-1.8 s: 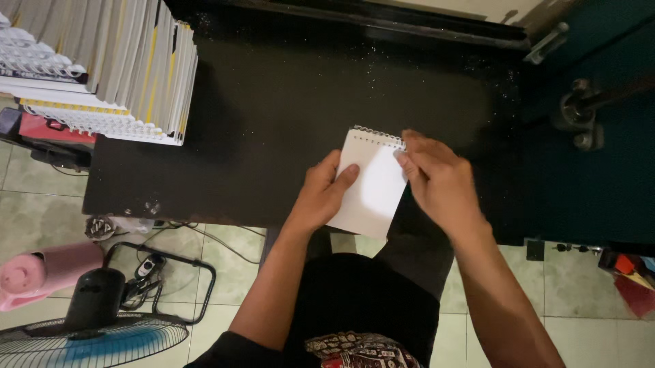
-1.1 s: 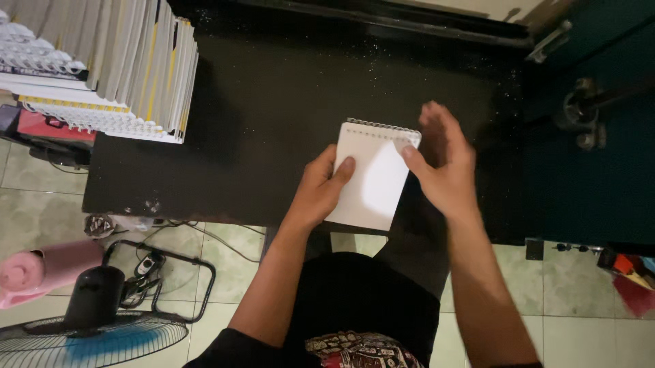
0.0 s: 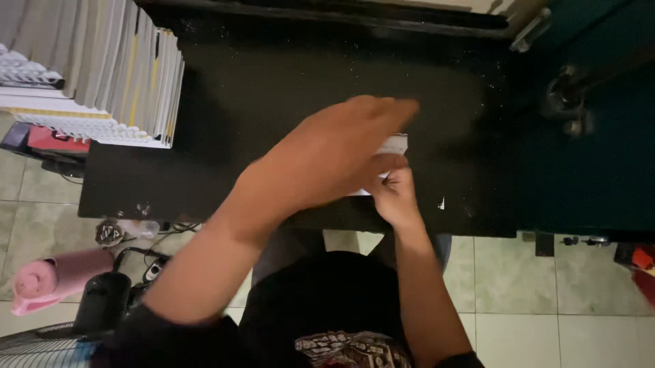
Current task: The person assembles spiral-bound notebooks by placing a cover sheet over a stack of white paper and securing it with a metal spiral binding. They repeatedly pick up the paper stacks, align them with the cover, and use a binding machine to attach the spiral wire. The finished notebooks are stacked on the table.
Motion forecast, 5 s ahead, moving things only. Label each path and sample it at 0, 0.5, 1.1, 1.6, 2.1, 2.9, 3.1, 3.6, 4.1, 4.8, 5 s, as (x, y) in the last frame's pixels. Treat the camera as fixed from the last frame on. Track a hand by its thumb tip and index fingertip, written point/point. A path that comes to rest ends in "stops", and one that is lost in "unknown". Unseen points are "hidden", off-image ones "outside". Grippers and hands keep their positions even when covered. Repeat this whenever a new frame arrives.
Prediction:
spiral notebook with yellow cover: (381, 158) (350, 170) (351, 159) (351, 161) (349, 156) (343, 114) (343, 113) (341, 78) (340, 70) stops
left hand: (396, 166)/(413, 122) (403, 146)/(399, 142) (395, 148)/(395, 136) (349, 141)/(353, 140) (341, 137)/(350, 115) (341, 166)/(334, 132) (341, 166)/(332, 130) (333, 127)/(328, 98) (330, 117)/(325, 82) (333, 121)/(316, 64) (337, 123)/(327, 68)
right hand: (361, 174)/(361, 180) (358, 179)/(360, 165) (359, 176)/(359, 168) (359, 175)/(364, 158) (360, 179)/(365, 155) (347, 162)/(368, 113) (348, 174)/(353, 131) (352, 130)/(355, 100) (355, 119)/(356, 90) (352, 127)/(366, 80) (347, 117)/(374, 68)

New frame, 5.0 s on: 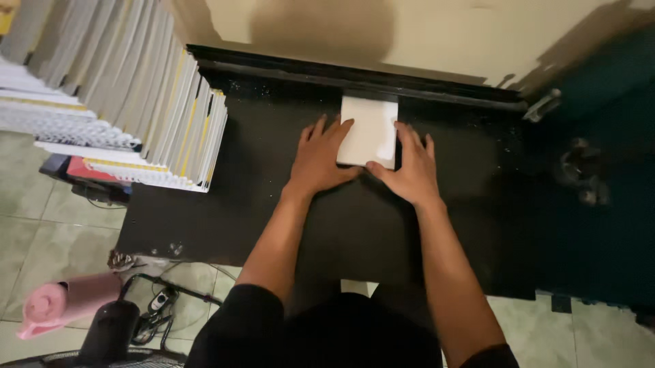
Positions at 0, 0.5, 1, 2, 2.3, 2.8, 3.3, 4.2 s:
spiral notebook with yellow cover: (367, 131) (413, 190) (433, 199) (443, 202) (461, 210) (442, 218) (438, 232) (404, 203)
left hand: (360, 177)/(353, 127) (383, 246)/(426, 211) (389, 257)/(441, 241) (397, 235)/(425, 228) (411, 250)/(427, 256) (415, 149)/(428, 137) (446, 208)/(451, 205) (402, 214)/(394, 174)
right hand: (369, 172)/(396, 129) (444, 226)/(430, 170) (441, 249)/(429, 185) (445, 219)/(422, 194) (478, 242)/(432, 185) (460, 250)/(425, 191) (443, 255)/(413, 203) (412, 231)/(454, 170)

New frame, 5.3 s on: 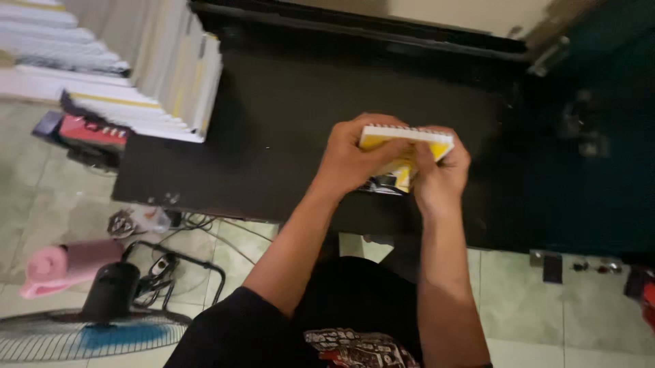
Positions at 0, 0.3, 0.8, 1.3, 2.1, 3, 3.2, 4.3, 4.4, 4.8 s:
spiral notebook with yellow cover: (403, 153) (393, 156) (393, 169) (393, 176) (387, 178) (363, 165) (350, 173) (287, 154) (244, 178) (157, 176)
tall stack of spiral notebooks: (128, 63) (128, 63) (128, 63) (128, 43) (135, 35) (145, 60) stops
left hand: (409, 154)/(404, 135) (390, 156)/(387, 144) (123, 142)/(125, 150) (126, 101)/(120, 131) (141, 104)/(137, 118) (327, 186)/(313, 148) (326, 188)/(314, 148) (286, 230)/(265, 210) (246, 223)/(248, 203) (201, 205)/(144, 191)
right hand: (414, 145)/(417, 140) (411, 152)/(413, 146) (431, 149)/(407, 142) (432, 159)/(411, 148) (429, 158)/(410, 151) (416, 175)/(429, 150) (375, 187)/(391, 149) (313, 192)/(334, 183) (270, 229)/(294, 218) (263, 226)/(266, 203)

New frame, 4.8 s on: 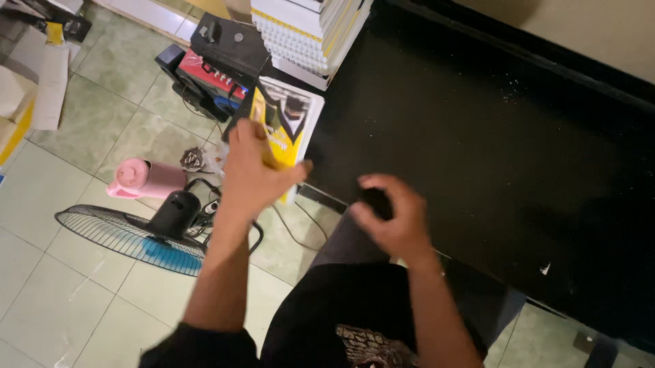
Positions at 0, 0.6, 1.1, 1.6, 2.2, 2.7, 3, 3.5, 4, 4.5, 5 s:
spiral notebook with yellow cover: (280, 133) (278, 115) (270, 122) (265, 116) hidden hidden hidden hidden hidden (274, 121) (274, 121)
spiral notebook with yellow cover: hidden hidden hidden hidden outside outside outside outside outside (602, 213) (470, 199)
left hand: (307, 172)/(264, 143) (310, 141)/(266, 114) (314, 124)/(275, 94) (324, 126)/(283, 87) outside outside outside outside unknown
right hand: (356, 210)/(366, 190) (402, 199)/(407, 189) (405, 198)/(408, 189) (407, 201)/(407, 192) outside outside outside outside unknown

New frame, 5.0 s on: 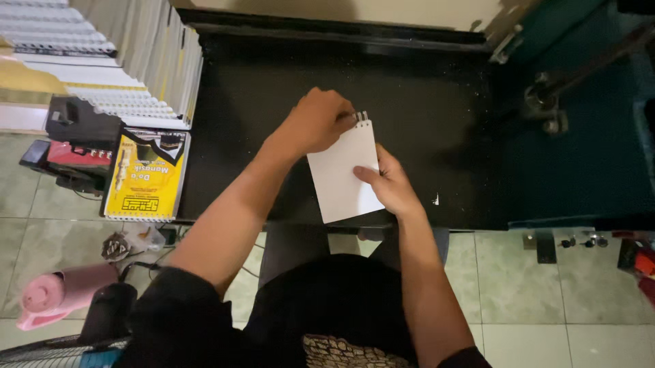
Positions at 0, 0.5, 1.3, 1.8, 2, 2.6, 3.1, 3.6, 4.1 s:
spiral notebook with yellow cover: (345, 169) (348, 170) (349, 171) (348, 172) (349, 168) (354, 130) (344, 105) (348, 77) (349, 75)
left hand: (352, 126)/(349, 131) (367, 133)/(368, 133) (375, 131)/(373, 132) (323, 148)/(330, 151) (321, 144)/(329, 143) (328, 112)/(316, 77) (337, 158)/(334, 129) (339, 122)/(337, 98) (339, 122)/(337, 94)
right hand: (356, 175)/(356, 156) (359, 176)/(358, 160) (362, 178)/(360, 158) (362, 179)/(359, 161) (364, 179)/(364, 162) (371, 138)/(375, 123) (355, 158)/(360, 129) (358, 121)/(361, 102) (360, 120)/(363, 99)

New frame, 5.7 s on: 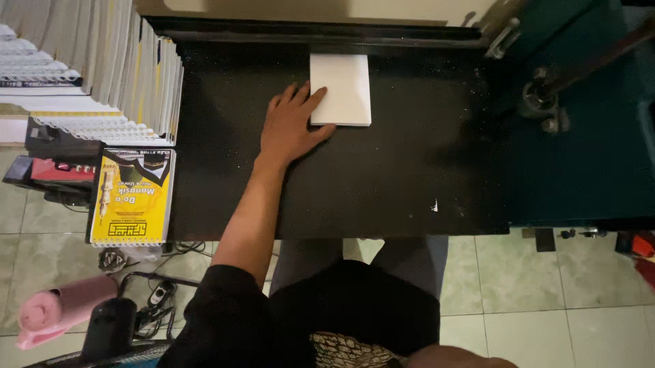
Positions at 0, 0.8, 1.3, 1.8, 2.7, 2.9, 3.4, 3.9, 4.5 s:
spiral notebook with yellow cover: (340, 90) (376, 110) (395, 117) (418, 144) (414, 159) (415, 164) (414, 164) (375, 154) (373, 157)
left hand: (334, 132)/(327, 96) (360, 168)/(356, 124) (403, 170)/(389, 110) (383, 179)/(411, 168) (378, 49)/(366, 17) (412, 92)/(414, 70) (403, 147)/(410, 118) (368, 162)/(364, 129) (363, 168)/(358, 128)
right hand: (503, 259)/(513, 232) (395, 136)/(410, 115) (402, 158)/(415, 116) (419, 156)/(405, 136) (431, 184)/(396, 134) (430, 185)/(392, 134) (419, 198)/(393, 151) (396, 197)/(428, 131) (380, 169)/(397, 134)

